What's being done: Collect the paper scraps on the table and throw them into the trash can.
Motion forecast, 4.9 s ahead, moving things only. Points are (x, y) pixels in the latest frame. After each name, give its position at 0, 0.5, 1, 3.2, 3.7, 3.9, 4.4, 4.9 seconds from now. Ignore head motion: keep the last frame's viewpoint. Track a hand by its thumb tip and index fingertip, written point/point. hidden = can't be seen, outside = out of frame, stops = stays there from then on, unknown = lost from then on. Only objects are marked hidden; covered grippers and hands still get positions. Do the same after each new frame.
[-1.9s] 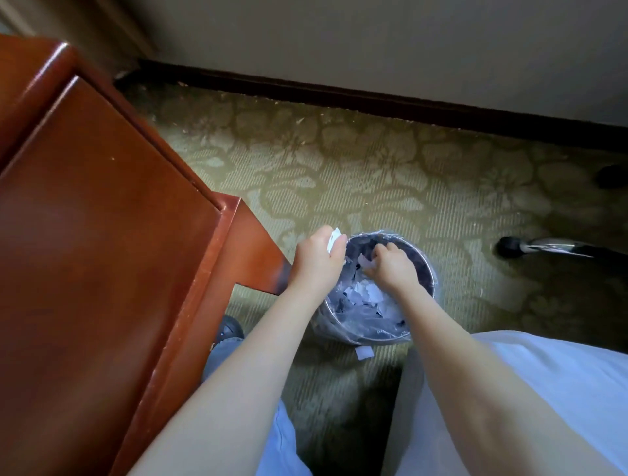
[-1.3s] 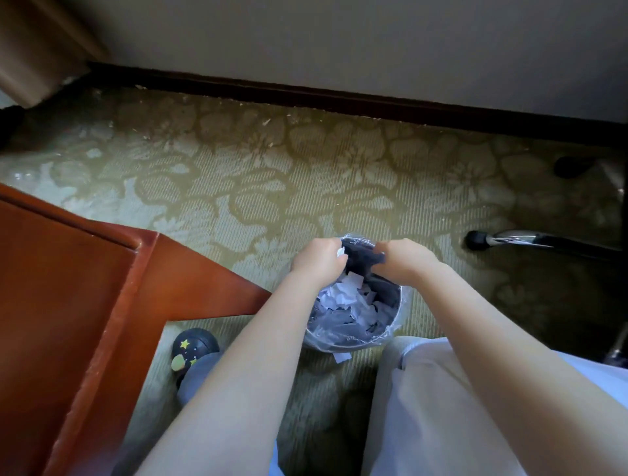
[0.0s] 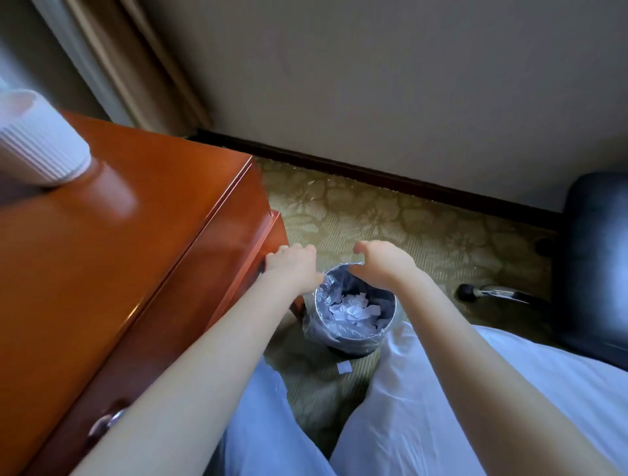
left hand: (321, 271)/(307, 256) (182, 281)/(157, 233) outside unknown
right hand: (349, 263)/(354, 247) (235, 256)/(239, 216) outside outside unknown

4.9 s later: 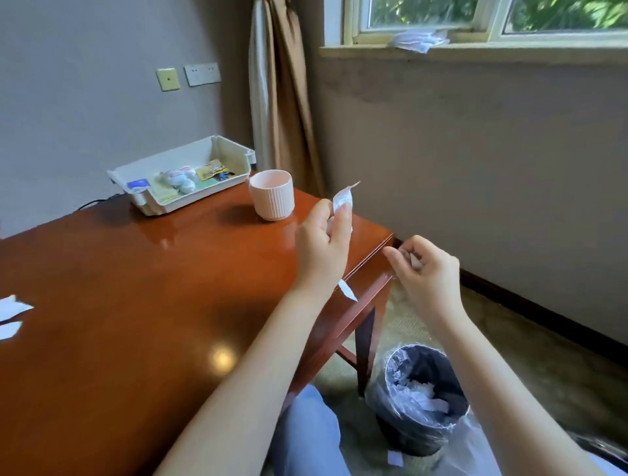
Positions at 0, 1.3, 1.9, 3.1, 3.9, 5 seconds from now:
bunch of long white paper scraps: (341, 202) (441, 294) (444, 323) hidden hidden hidden
small wad of white paper scraps: (412, 259) (434, 366) hidden hidden hidden hidden
bunch of torn white paper scraps: (10, 312) (10, 312) (10, 312) (10, 312) (10, 312) outside
left hand: (344, 202)/(343, 231) (434, 305)/(427, 310) (440, 332)/(434, 339) (431, 309)/(421, 298) (218, 266)/(210, 248) outside
right hand: (384, 248)/(403, 265) (428, 370)/(438, 369) (459, 366)/(465, 358) (461, 318)/(469, 308) (262, 254)/(269, 227) outside

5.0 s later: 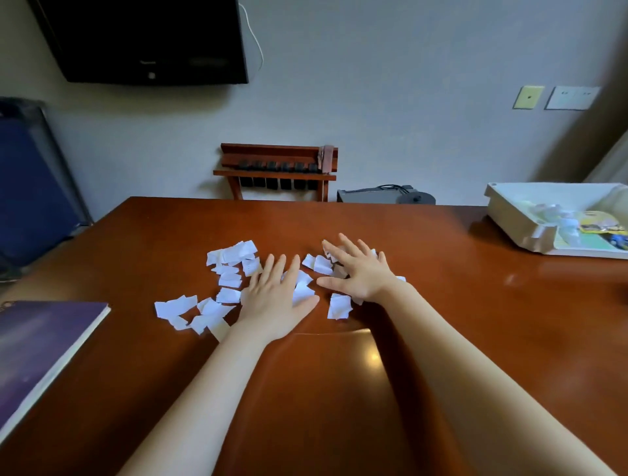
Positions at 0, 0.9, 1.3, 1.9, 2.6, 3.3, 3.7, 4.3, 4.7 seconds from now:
bunch of torn white paper scraps: (299, 287) (318, 291) (328, 302) (316, 270) outside outside outside outside outside
bunch of torn white paper scraps: (341, 269) (363, 299) (360, 297) (390, 249) outside hidden outside outside outside
left hand: (315, 290)/(296, 253) (346, 276)/(319, 274) (318, 282)/(309, 278) (309, 246)/(307, 267) (546, 292)/(552, 338) outside outside outside outside
right hand: (318, 278)/(323, 243) (357, 305)/(356, 285) (359, 300)/(373, 303) (391, 254)/(408, 277) outside outside outside outside outside

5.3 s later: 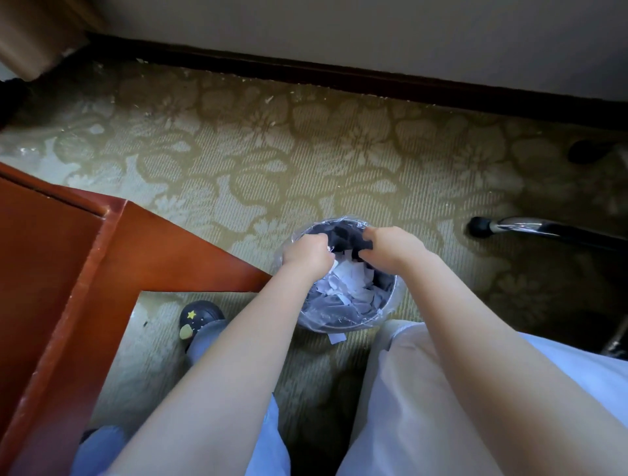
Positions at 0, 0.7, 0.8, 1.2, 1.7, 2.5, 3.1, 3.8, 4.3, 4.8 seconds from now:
left hand: (327, 247)/(318, 248) (304, 262)/(294, 249) (299, 261)/(287, 242) (223, 324)/(214, 287) unknown
right hand: (365, 248)/(365, 238) (368, 252)/(369, 245) (363, 251)/(363, 240) (305, 300)/(314, 256) unknown

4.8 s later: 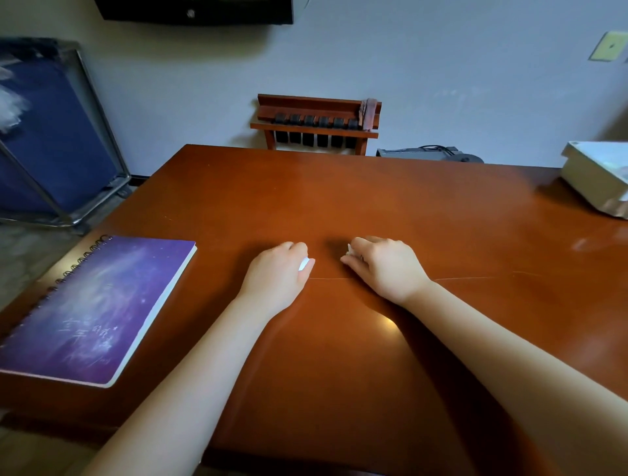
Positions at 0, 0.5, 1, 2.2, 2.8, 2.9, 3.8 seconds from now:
handful of white paper scraps: (303, 264) (316, 245) (407, 249) outside outside outside outside
handful of white paper scraps: (351, 251) (392, 234) (474, 250) outside outside outside hidden
left hand: (310, 257)/(301, 256) (323, 235)/(316, 254) (410, 230)/(406, 251) outside outside outside outside
right hand: (344, 253)/(358, 258) (386, 207)/(406, 245) (482, 204)/(479, 246) outside outside outside outside

